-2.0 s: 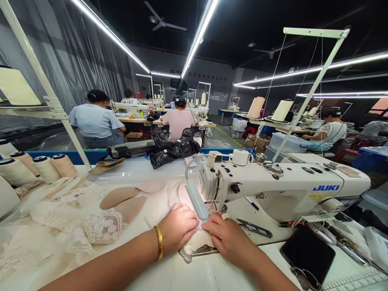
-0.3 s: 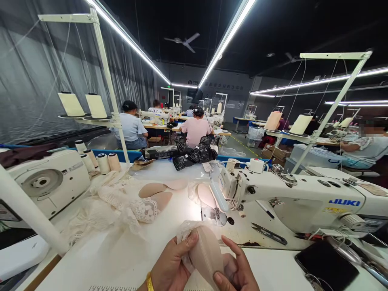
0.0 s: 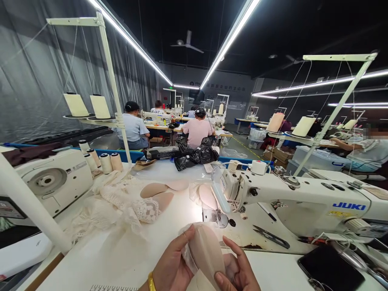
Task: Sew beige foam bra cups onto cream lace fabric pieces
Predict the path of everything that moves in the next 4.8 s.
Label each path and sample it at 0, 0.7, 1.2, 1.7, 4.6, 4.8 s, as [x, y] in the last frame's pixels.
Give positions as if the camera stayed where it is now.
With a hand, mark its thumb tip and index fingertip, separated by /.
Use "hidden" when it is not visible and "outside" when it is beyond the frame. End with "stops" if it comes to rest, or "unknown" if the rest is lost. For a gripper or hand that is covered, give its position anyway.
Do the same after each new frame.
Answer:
beige bra cup with cream lace: [205, 252] [209, 245] [217, 236] [219, 235] [218, 222] [220, 226]
left hand: [197, 226]/[201, 228] [213, 255]/[214, 257] [208, 247]/[207, 249] [211, 245]/[207, 244] unknown

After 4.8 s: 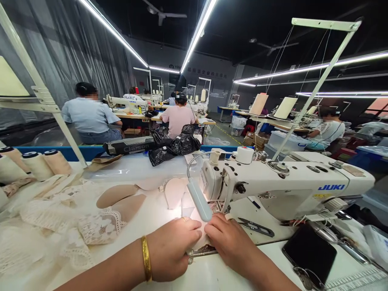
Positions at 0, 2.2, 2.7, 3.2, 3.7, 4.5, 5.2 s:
beige bra cup with cream lace: [201, 233] [203, 228] [200, 226] [194, 214] [189, 202] hidden hidden
beige bra cup with cream lace: [175, 192] [175, 192] [175, 192] [175, 192] [174, 190] [178, 213] hidden
right hand: [216, 233]/[207, 236] [222, 220]/[212, 219] [220, 236]/[212, 243] [218, 229]/[209, 233] [218, 228]/[211, 232] [217, 227]/[208, 229] [194, 252]/[184, 246]

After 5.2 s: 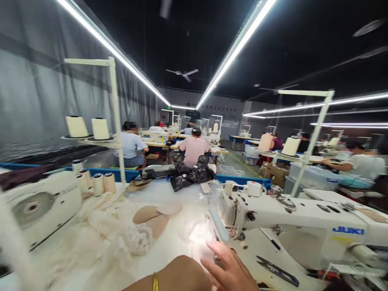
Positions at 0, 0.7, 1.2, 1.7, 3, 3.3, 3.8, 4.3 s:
cream lace fabric piece: [138, 239] [143, 241] outside [162, 284] [193, 276] outside outside [192, 290]
black thread snips: [278, 271] [278, 271] [278, 271] [273, 264] [272, 270] stops
left hand: outside/[213, 284] [113, 281]/[124, 276] outside [172, 270]/[178, 251] [176, 258]/[183, 263] [190, 256]/[172, 269] [188, 255]/[173, 274] [188, 262]/[183, 279]

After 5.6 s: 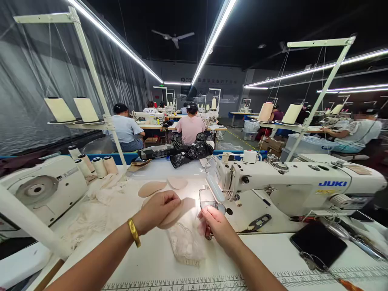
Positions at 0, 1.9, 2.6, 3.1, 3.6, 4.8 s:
cream lace fabric piece: [189, 241] [208, 215] [208, 221] [208, 217] [206, 210] [194, 218]
beige foam bra cup: [176, 213] hidden [210, 218] [212, 217] [211, 214] [200, 227]
left hand: [180, 197]/[177, 206] [205, 213]/[207, 220] [207, 217]/[208, 222] [212, 214]/[214, 217] [214, 210]/[213, 214] [210, 254]/[214, 249]
right hand: [201, 207]/[200, 219] [214, 219]/[218, 222] [224, 221]/[215, 224] [224, 219]/[217, 222] [227, 217]/[219, 219] [207, 223]/[209, 215]

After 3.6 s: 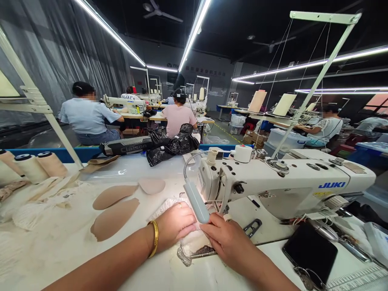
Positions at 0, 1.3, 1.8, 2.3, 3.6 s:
cream lace fabric piece: [185, 225] [164, 249] [169, 271] outside [174, 282]
beige foam bra cup: [191, 230] [171, 266] outside outside outside
left hand: [195, 224]/[194, 229] outside outside/[177, 271] outside/[184, 271] [181, 268]/[188, 259]
right hand: [211, 232]/[201, 235] [182, 259]/[187, 239] outside/[194, 268] unknown

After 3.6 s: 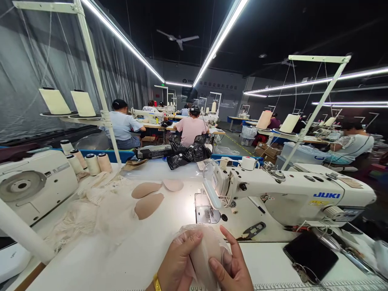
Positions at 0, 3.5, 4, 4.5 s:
cream lace fabric piece: [197, 242] [216, 235] [216, 235] [215, 226]
beige foam bra cup: [206, 257] [213, 221] [214, 222] [211, 215]
left hand: [204, 229]/[207, 229] [204, 231]/[200, 231] [197, 227]/[202, 230] unknown

